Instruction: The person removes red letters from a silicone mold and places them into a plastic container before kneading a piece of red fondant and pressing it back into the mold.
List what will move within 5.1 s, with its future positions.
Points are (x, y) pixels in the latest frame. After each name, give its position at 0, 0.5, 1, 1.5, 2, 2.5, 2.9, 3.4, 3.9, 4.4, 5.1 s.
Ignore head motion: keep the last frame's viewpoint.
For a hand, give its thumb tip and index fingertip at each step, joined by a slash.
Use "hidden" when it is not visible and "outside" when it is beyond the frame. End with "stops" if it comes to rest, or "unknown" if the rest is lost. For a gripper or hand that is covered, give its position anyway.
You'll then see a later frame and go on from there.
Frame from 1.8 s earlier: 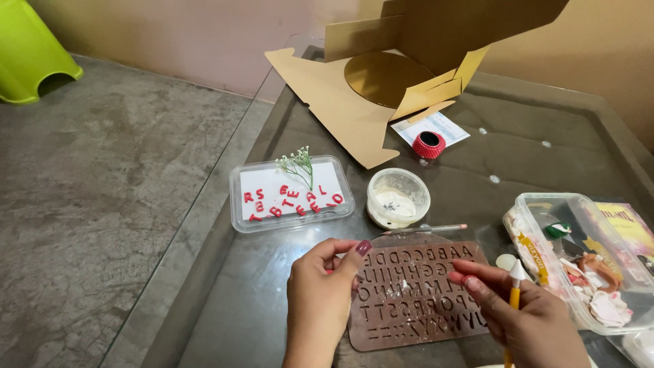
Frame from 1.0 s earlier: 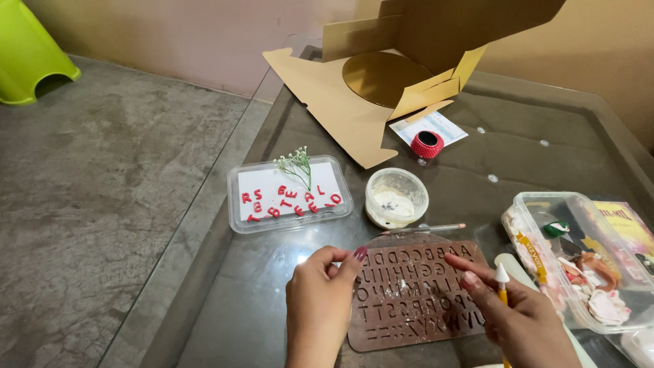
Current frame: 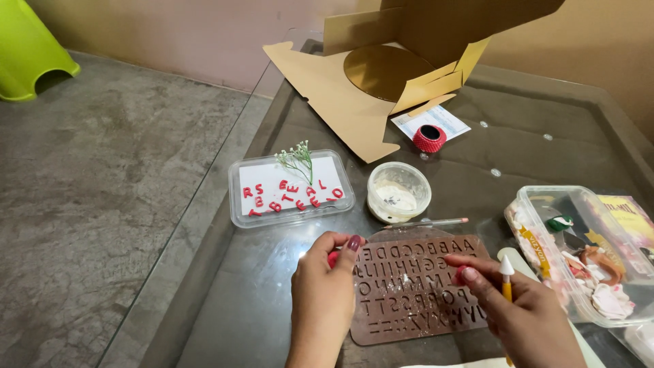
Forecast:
brown silicone alphabet mold: (421, 288) (421, 287) (396, 284) (312, 207) (312, 207) (312, 207) (389, 239) (404, 251) (409, 248) (410, 249) (410, 263)
yellow modelling tool with white tip: (507, 291) (501, 291) (401, 232) (308, 206) (317, 225) (381, 174) (472, 226) (490, 243) (470, 258) (455, 240) (456, 252)
large lump of red fondant: (334, 259) (328, 250) (260, 192) (201, 180) (204, 176) (307, 211) hidden hidden hidden hidden hidden
small piece of red fondant: (461, 275) hidden hidden hidden hidden hidden (450, 228) (456, 237) (440, 248) (419, 235) (416, 251)
clear plastic tray with red letters: (290, 188) (290, 188) (290, 188) (283, 181) (293, 203) stops
left hand: (357, 240)/(356, 248) (355, 227)/(356, 239) (270, 170)/(282, 162) (204, 158)/(228, 151) (205, 148)/(232, 150) (337, 194)/(334, 195) (358, 261)/(354, 227) (365, 258)/(354, 242) (340, 262)/(326, 233) (384, 266)/(371, 234) (383, 266)/(362, 244)
right hand: (472, 276)/(462, 265) (461, 282)/(459, 279) (371, 230)/(360, 226) (299, 220)/(299, 203) (308, 230)/(312, 219) (350, 183)/(361, 191) (444, 229)/(439, 221) (461, 233)/(455, 231) (441, 247)/(438, 244) (419, 234)/(432, 230) (419, 246)/(429, 247)

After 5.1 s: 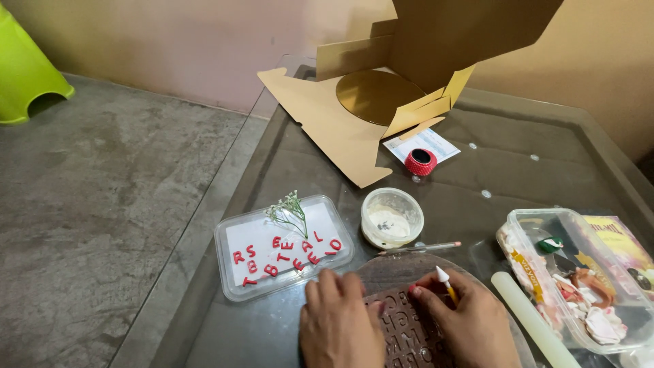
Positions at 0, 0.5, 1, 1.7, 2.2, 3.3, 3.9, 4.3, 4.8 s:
brown silicone alphabet mold: (406, 337) (392, 339) (399, 346) stops
yellow modelling tool with white tip: (452, 293) (447, 297) (449, 305) (446, 316) (429, 292) (446, 312) (440, 317) (449, 321) (450, 319)
small piece of red fondant: (412, 291) (404, 294) (401, 296) (404, 298) (406, 297) (420, 308) stops
left hand: (379, 312)/(357, 287) (366, 304)/(342, 275) (390, 314)/(396, 291) (389, 331)/(399, 290) (393, 332)/(400, 290) (396, 334)/(409, 293) (395, 341)/(415, 299) stops
right hand: (415, 287)/(424, 287) (409, 293)/(416, 284) (429, 305)/(425, 278) (445, 311)/(432, 285) (426, 297)/(421, 275) (439, 315)/(442, 296) (429, 314)/(437, 308) (428, 320)/(438, 311) (435, 319)/(441, 310)

